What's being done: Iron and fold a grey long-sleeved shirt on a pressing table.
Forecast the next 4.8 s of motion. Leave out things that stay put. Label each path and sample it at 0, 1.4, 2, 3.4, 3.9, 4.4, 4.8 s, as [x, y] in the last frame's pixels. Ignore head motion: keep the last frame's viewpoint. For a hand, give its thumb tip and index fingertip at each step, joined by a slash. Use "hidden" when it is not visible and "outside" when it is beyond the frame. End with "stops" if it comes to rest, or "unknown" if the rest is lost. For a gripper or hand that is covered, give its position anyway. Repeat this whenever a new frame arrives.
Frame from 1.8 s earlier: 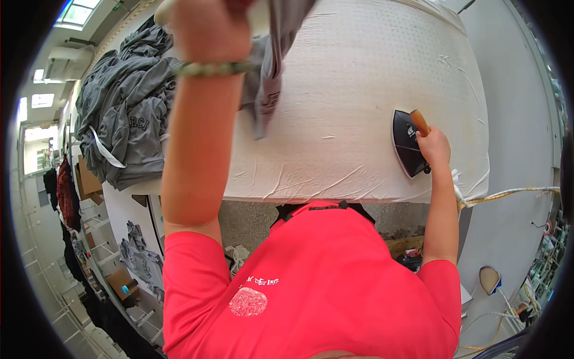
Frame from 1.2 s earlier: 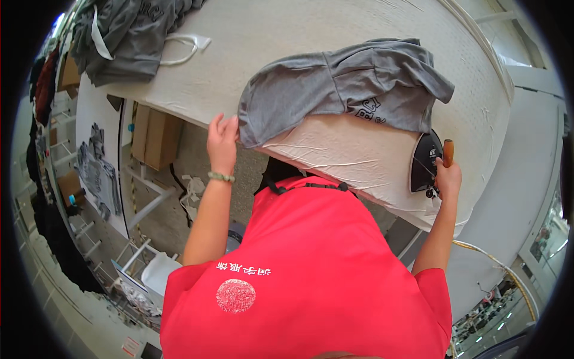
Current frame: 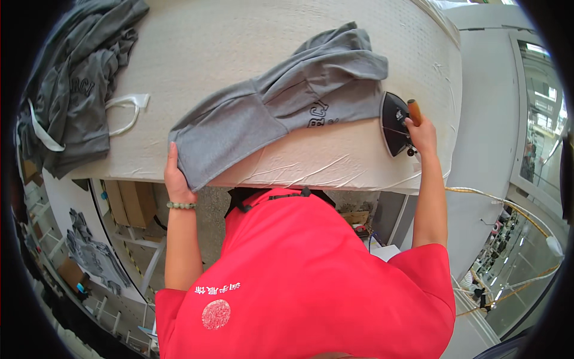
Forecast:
grey hooded long-sleeved shirt: [291, 94] [213, 42] [237, 61] [212, 94] [221, 94] [206, 95] [211, 95]
black steam iron with wooden handle: [399, 124] [416, 124] stops
left hand: [171, 144]/[184, 139] [85, 162]/[88, 152] [209, 86]/[210, 87] [194, 121]/[194, 124] [227, 127]/[227, 123] [257, 104]/[255, 100] [291, 134]/[302, 121]
right hand: [407, 120]/[414, 117] [410, 115]/[414, 111] [346, 121]/[348, 120] [336, 144]/[332, 133] [335, 149]/[330, 139] [337, 150]/[336, 135] [336, 150]/[335, 135]

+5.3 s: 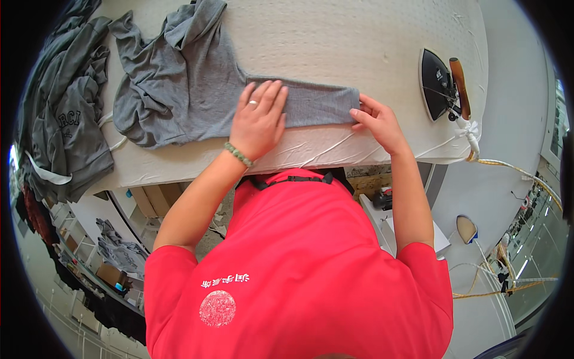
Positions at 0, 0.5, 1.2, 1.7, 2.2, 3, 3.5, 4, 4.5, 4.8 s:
grey hooded long-sleeved shirt: [190, 92] [200, 90] [202, 93] [200, 94] [195, 88] [193, 84] [194, 98] stops
black steam iron with wooden handle: [440, 86] [440, 86] [440, 86] [440, 86] [440, 86] [440, 86] [430, 92] [344, 99] [376, 99] [321, 86]
left hand: [285, 114]/[285, 90] [333, 115]/[342, 101] [348, 127]/[350, 105] [344, 96]/[342, 88] [337, 91]/[335, 80] [338, 103]/[338, 91] [322, 119]/[316, 93] [287, 115]/[280, 100] [309, 105]/[300, 85] [275, 108]/[261, 88]
right hand: [354, 111]/[351, 95] [350, 111]/[349, 95] [447, 93]/[462, 78] [354, 113]/[356, 110] [347, 117]/[348, 121] [358, 115]/[361, 114] [442, 94]/[452, 79] [362, 108]/[361, 83] [380, 100]/[382, 84] [327, 82]/[331, 68]

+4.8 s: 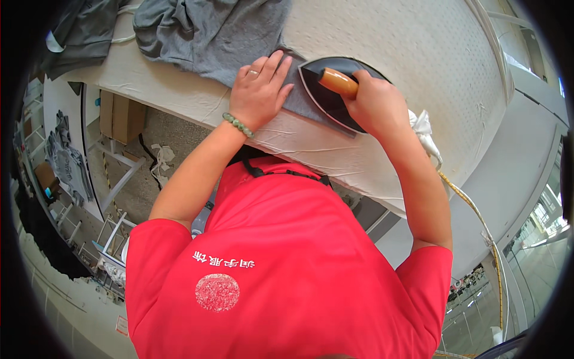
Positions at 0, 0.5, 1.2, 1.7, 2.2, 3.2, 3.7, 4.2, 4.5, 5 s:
grey hooded long-sleeved shirt: [224, 34] [224, 34] [224, 34] [224, 34] [224, 34] [251, 1] [291, 90] [148, 51] [226, 20] [241, 8]
black steam iron with wooden handle: [341, 92] [296, 65] [300, 61] [294, 93] [407, 145] [434, 138] [439, 142] stops
left hand: [288, 87]/[288, 61] [244, 107]/[247, 84] [272, 29]/[271, 22] [282, 352]/[336, 323] [385, 311]/[437, 325] outside [193, 81]/[200, 67] unknown
right hand: [348, 92]/[358, 82] [320, 76]/[312, 56] [316, 74]/[314, 53] [303, 107]/[311, 93] [419, 140]/[427, 138] [446, 133]/[452, 134] [417, 90]/[424, 81] [358, 64]/[365, 55] [362, 135]/[370, 135] [367, 118]/[376, 119]

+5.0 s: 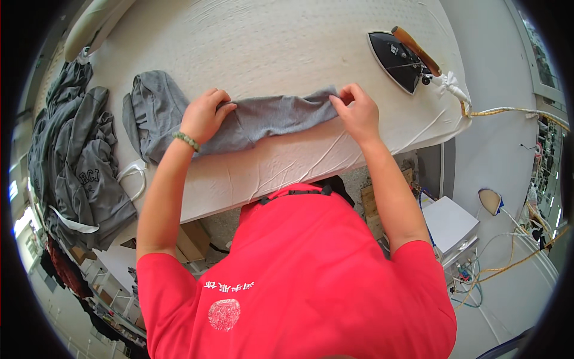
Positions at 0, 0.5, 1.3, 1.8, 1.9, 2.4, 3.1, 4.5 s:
grey hooded long-sleeved shirt: [184, 121] [120, 184] [215, 127] [194, 125] [193, 127] [201, 129] [202, 144] [202, 144]
black steam iron with wooden handle: [401, 60] [401, 60] [401, 60] [401, 60] [401, 60] [401, 60] [401, 60] [311, 121]
left hand: [231, 107]/[225, 105] [63, 229]/[61, 227] [221, 73]/[214, 72] [248, 127]/[248, 123] [258, 126]/[259, 121] [304, 113]/[315, 101] [336, 130]/[338, 114] [262, 138]/[263, 128]
right hand: [331, 101]/[338, 95] [219, 146]/[214, 139] [350, 95]/[349, 88] [342, 98]/[343, 89] [342, 100]/[344, 92] [344, 102]/[346, 94] [360, 85]/[354, 67] [315, 119]/[321, 103]

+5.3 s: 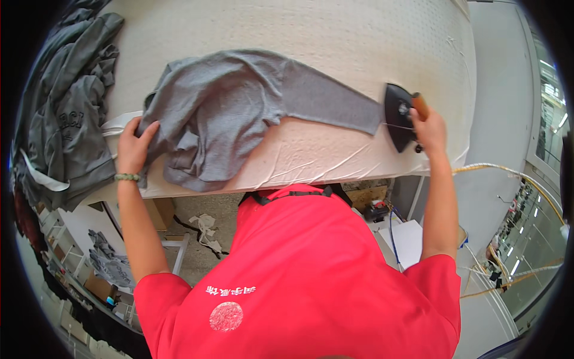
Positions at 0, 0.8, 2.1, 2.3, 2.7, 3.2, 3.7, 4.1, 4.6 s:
grey hooded long-sleeved shirt: [224, 108] [303, 92] [327, 152] [319, 147] [311, 153] [413, 18] [326, 86] [470, 76] [299, 65]
black steam iron with wooden handle: [403, 117] [423, 111] stops
left hand: [153, 123]/[145, 119] [117, 109]/[103, 75] [286, 220]/[278, 222] [296, 229]/[290, 230] [276, 239]/[264, 239] unknown
right hand: [412, 109]/[420, 110] [442, 128]/[437, 113] [412, 153]/[410, 148] [382, 136]/[384, 132] [338, 118]/[336, 116] [510, 141]/[516, 135] [441, 155]/[431, 156] [496, 158]/[495, 160] [252, 151]/[262, 146]

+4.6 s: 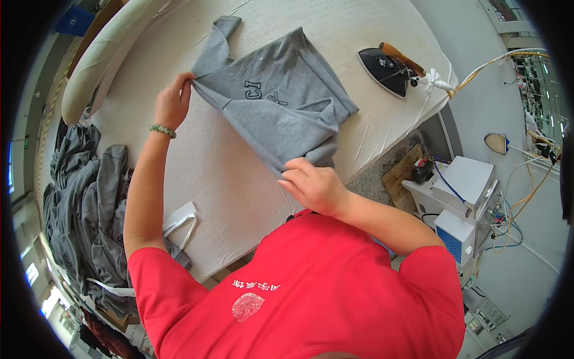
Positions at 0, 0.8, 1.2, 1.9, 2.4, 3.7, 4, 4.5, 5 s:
grey hooded long-sleeved shirt: [278, 103] [269, 119] [269, 122] [273, 110] [283, 108] [283, 100] [289, 92] [288, 96] [290, 110]
left hand: [187, 84]/[191, 76] [196, 201]/[189, 195] [278, 196]/[279, 193] [259, 158]/[253, 154] [279, 48]/[276, 43] [268, 44]/[266, 38] [235, 39]/[237, 31] [254, 30]/[256, 26] [284, 48]/[285, 44]
right hand: [284, 184]/[289, 177] [331, 155]/[328, 146] [333, 116]/[335, 110] [341, 123]/[338, 116] [291, 49]/[295, 54] [344, 134]/[350, 124] [352, 137]/[356, 133] [353, 132]/[354, 125] [335, 110]/[339, 107]

